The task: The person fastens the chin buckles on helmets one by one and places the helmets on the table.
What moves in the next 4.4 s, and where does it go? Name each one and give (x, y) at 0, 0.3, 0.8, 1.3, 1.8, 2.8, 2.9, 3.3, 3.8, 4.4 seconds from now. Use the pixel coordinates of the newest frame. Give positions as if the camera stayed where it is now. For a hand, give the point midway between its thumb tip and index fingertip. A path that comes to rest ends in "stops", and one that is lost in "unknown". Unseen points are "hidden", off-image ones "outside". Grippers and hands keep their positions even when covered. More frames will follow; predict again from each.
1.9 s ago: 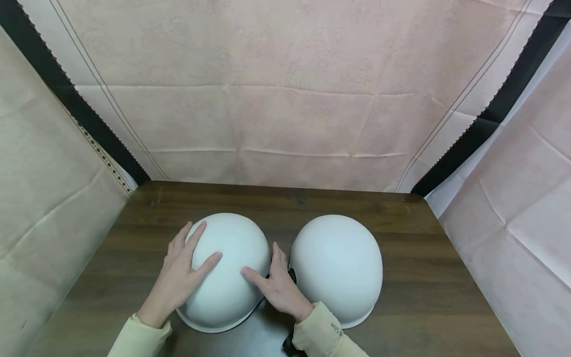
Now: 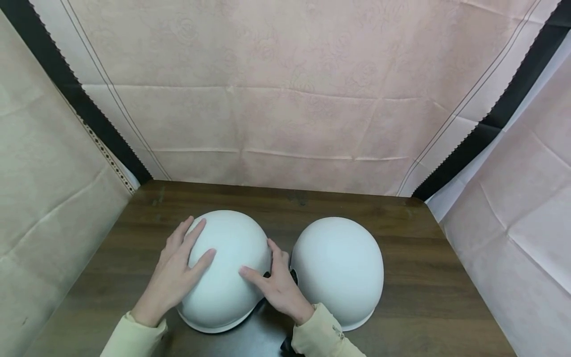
left hand: (208, 235) (215, 238) (216, 241) (214, 242) (218, 246) (211, 252) (210, 252) (200, 253) stops
right hand: (256, 251) (252, 252) (251, 252) (249, 252) (249, 252) (249, 252) (249, 252) (243, 254) (239, 257) (236, 260)

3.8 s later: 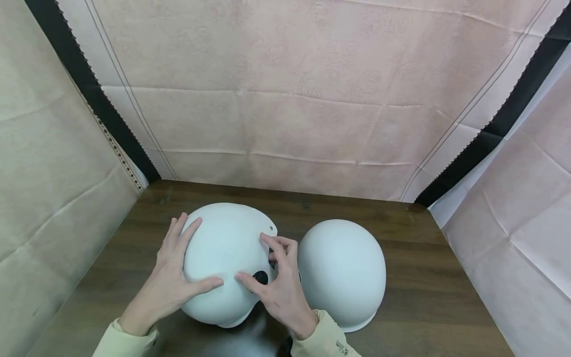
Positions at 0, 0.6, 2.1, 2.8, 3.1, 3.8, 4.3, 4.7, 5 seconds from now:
white helmet with chin strap: (227, 263) (228, 263) (220, 264) (214, 264) (213, 264) (209, 263) (204, 262) stops
left hand: (208, 249) (208, 248) (197, 245) (192, 243) (191, 241) (190, 239) (183, 239) stops

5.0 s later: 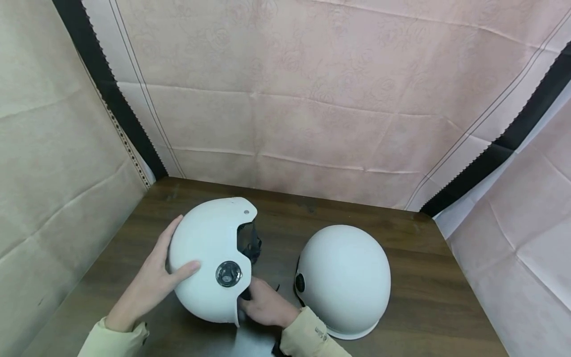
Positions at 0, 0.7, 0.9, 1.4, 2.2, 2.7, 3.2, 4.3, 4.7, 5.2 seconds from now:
left hand: (189, 237) (185, 236) (194, 235) (200, 229) (185, 226) (179, 230) (177, 232) (177, 234) (179, 233) (195, 235)
right hand: (229, 287) (227, 279) (228, 279) (230, 281) (235, 268) unknown

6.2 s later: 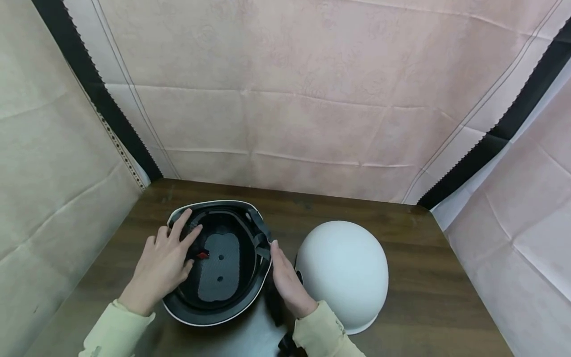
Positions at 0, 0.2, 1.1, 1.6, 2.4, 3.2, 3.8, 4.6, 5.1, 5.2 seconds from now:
white helmet with chin strap: (216, 262) (215, 261) (215, 266) (211, 269) (212, 274) (210, 270) (211, 272) (212, 267) stops
left hand: (195, 243) (195, 245) (186, 250) (183, 247) (170, 231) (170, 225) (159, 228) (170, 224) (178, 228) (183, 228)
right hand: (271, 243) (271, 243) (274, 267) (304, 252) (347, 223) (372, 218) (372, 237) (347, 220) (342, 216) (330, 216)

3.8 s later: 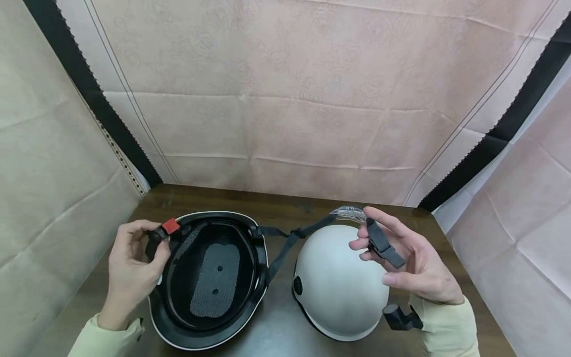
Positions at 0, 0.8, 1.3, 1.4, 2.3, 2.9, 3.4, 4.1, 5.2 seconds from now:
left hand: (157, 235) (168, 231) (176, 234) (181, 234) (210, 248) (218, 255) stops
right hand: (371, 242) (346, 224) (340, 221) (328, 221) (253, 248) (233, 254) (229, 257) stops

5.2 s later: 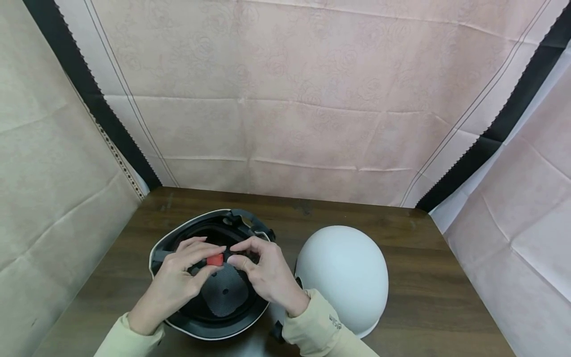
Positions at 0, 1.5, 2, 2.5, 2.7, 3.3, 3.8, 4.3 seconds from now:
left hand: (219, 259) (227, 261) (227, 258) (219, 252) (215, 251) (213, 261) (204, 256) (176, 248)
right hand: (227, 254) (227, 254) (228, 252) (237, 245) (241, 244) (248, 244) (255, 244) (255, 247)

